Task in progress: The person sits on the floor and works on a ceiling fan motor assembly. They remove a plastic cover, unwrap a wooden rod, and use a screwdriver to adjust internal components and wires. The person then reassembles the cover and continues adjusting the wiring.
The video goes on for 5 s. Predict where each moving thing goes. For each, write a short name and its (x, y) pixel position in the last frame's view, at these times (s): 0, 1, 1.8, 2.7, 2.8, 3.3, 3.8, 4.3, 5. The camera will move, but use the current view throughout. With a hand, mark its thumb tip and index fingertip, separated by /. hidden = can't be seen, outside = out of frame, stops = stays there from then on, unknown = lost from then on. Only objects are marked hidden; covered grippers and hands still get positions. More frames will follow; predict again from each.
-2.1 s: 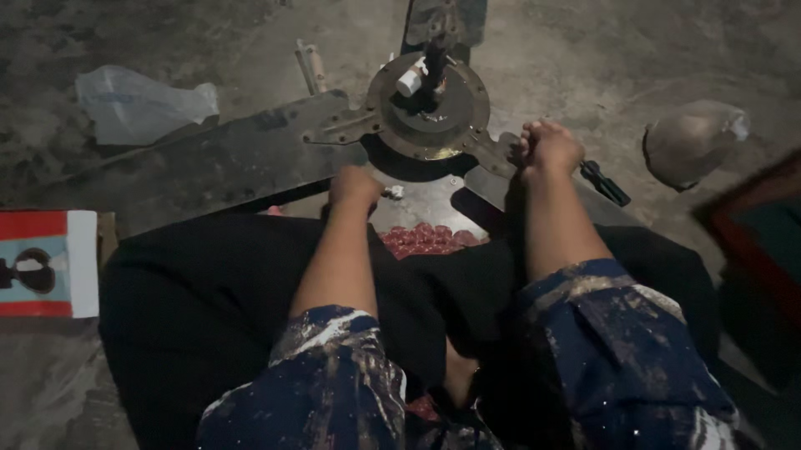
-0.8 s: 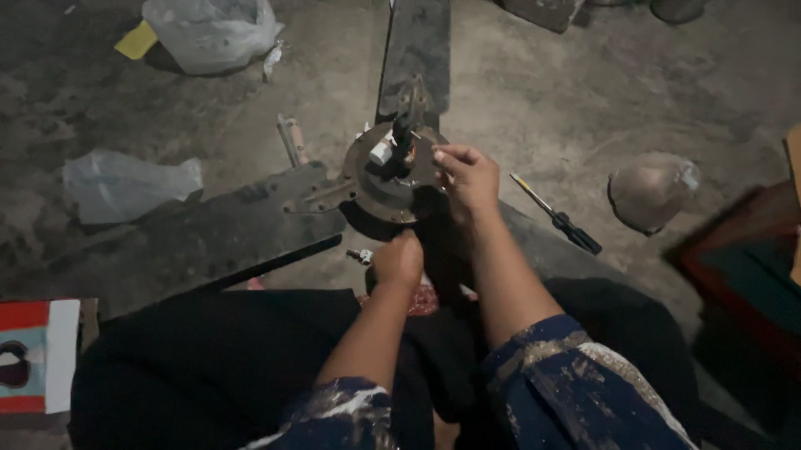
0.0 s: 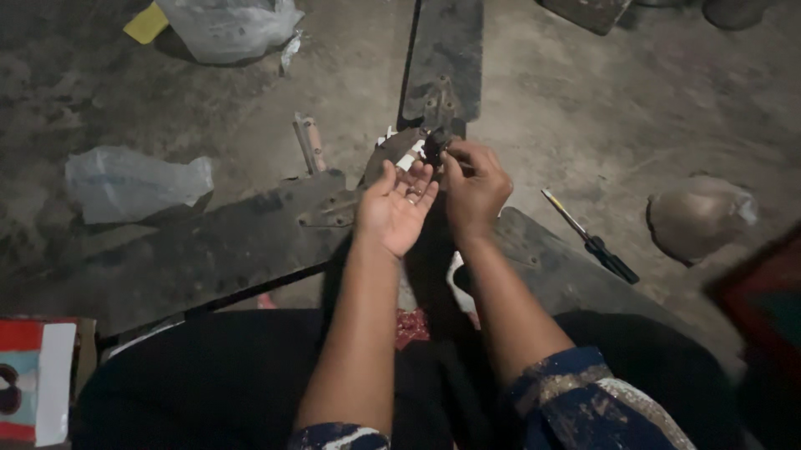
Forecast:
small metal nut: (413, 196) (417, 195) (421, 191) (429, 178) (450, 165) (457, 161) (457, 149) stops
left hand: (384, 161)/(409, 161) (393, 162)/(418, 159) (392, 165)/(414, 160) (392, 166)/(420, 159) (392, 163)/(411, 158) (414, 139)/(428, 132) (425, 155)/(418, 143) stops
right hand: (447, 154)/(453, 147) (446, 154)/(452, 150) (432, 194)/(430, 182) (434, 188)/(436, 174) (450, 173)/(452, 162) (454, 168)/(461, 157) (460, 158)/(465, 143) (462, 155)/(462, 142) (464, 145)/(460, 162)

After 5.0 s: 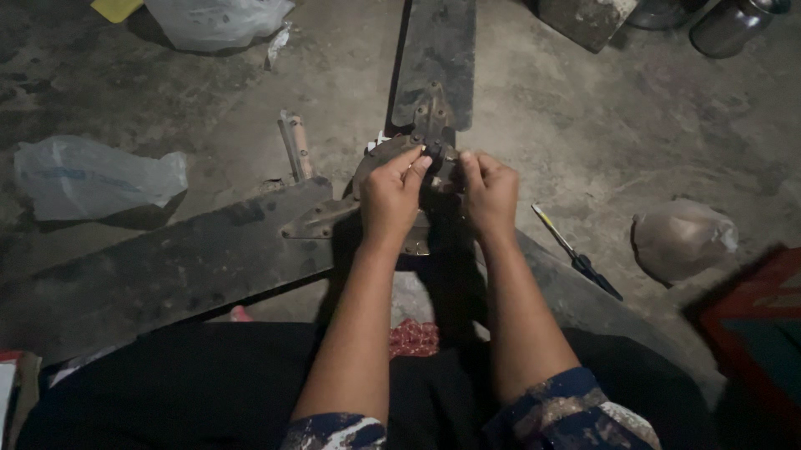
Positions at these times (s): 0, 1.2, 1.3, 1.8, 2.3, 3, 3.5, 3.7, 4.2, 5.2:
small metal nut: (461, 155) (459, 162) (457, 164) (456, 164) (453, 164) stops
right hand: (465, 154)/(459, 171) (459, 168)/(454, 164) (456, 173)/(463, 157) (459, 161)/(456, 163) (454, 165)/(450, 165) stops

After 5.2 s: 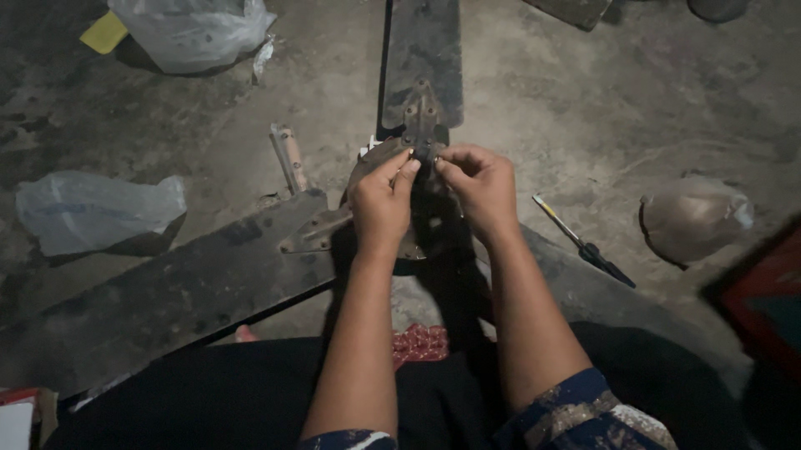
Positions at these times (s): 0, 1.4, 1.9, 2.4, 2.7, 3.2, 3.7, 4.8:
beige rod with end holes: (293, 161) (293, 161) (293, 161) (293, 161) (293, 161) (293, 161) (293, 161) (276, 137)
clear plastic sleeve: (288, 160) (288, 160) (288, 160) (288, 160) (288, 160) (288, 160) (288, 160) (271, 134)
left hand: (415, 162)/(408, 148) (414, 158)/(409, 147) (376, 160)/(367, 141) (414, 178)/(410, 160) (415, 177)/(412, 169) (405, 178)/(410, 174) (400, 173)/(408, 164) (300, 173)/(274, 166)
right hand: (440, 161)/(438, 162) (441, 156)/(443, 169) (470, 160)/(472, 145) (440, 163)/(440, 152) (445, 152)/(442, 164) (446, 135)/(444, 155) (441, 141)/(443, 145) (474, 120)/(455, 136)

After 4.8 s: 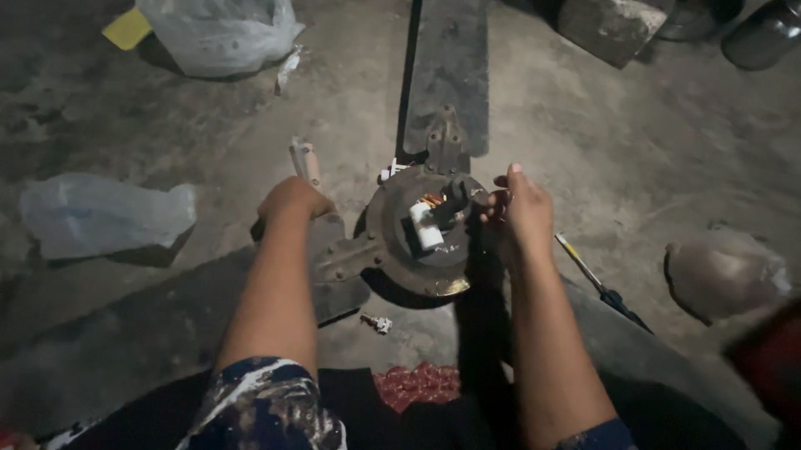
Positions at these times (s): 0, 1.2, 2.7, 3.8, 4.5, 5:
beige rod with end holes: (309, 172) (336, 209) (396, 270) (345, 271) (326, 262) (328, 261)
clear plastic sleeve: (304, 169) (328, 212) (396, 273) (349, 271) (332, 260) (337, 263)
left hand: (332, 210)/(305, 200) (335, 203)/(346, 215) (332, 236)/(352, 256) (275, 242)/(298, 235) (256, 238)/(274, 230) (265, 236)/(276, 241)
right hand: (517, 168)/(496, 181) (398, 300)/(383, 275) (428, 305)/(421, 271) (452, 294)/(443, 280) (446, 273)/(446, 266) (468, 261)/(467, 266)

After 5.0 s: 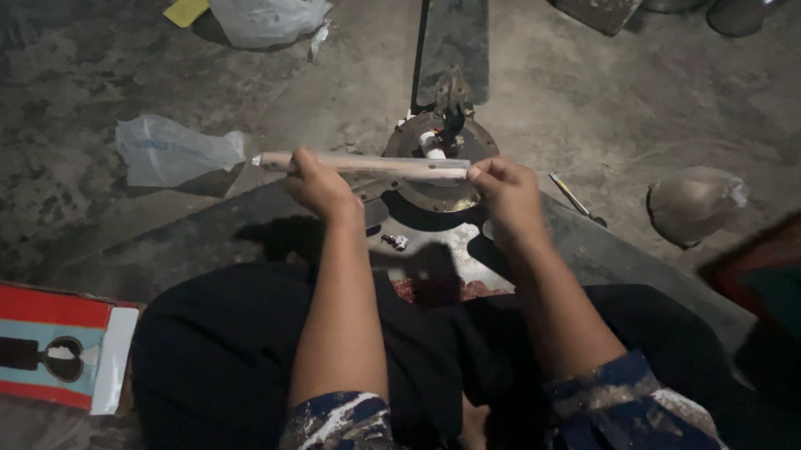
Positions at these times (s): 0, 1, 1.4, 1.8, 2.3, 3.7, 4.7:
right hand: (472, 168)/(472, 173) (473, 139)/(472, 141) (465, 154)/(474, 160) (473, 160)/(471, 161) (471, 179)/(466, 174) (476, 183)/(473, 186) (473, 175)/(482, 177)

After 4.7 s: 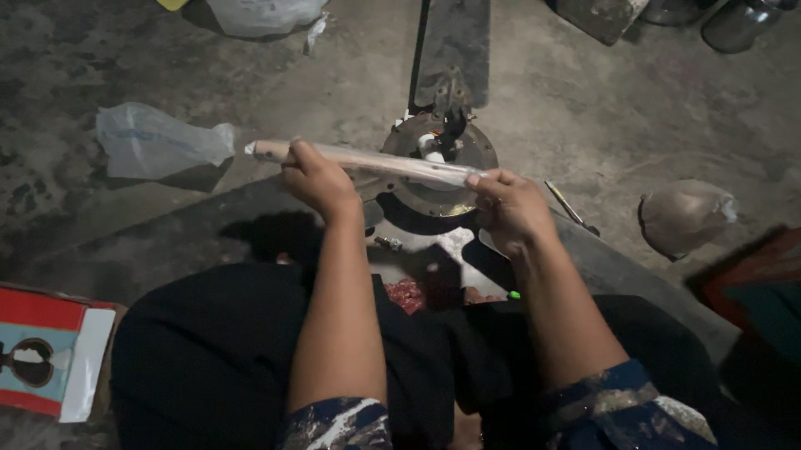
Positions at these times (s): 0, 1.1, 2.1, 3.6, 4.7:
beige rod with end holes: (353, 160) (397, 171) (523, 183) (517, 186) (448, 177)
clear plastic sleeve: (363, 164) (397, 171) (531, 173) (585, 163) (603, 202)
left hand: (298, 144)/(321, 155) (361, 124)/(375, 146) (487, 199)/(464, 221) (437, 211)/(482, 237) (375, 189)/(387, 204)
right hand: (470, 179)/(478, 181) (490, 183)/(495, 147) (580, 130)/(545, 133) (693, 108)/(681, 113) (629, 190)/(638, 184)

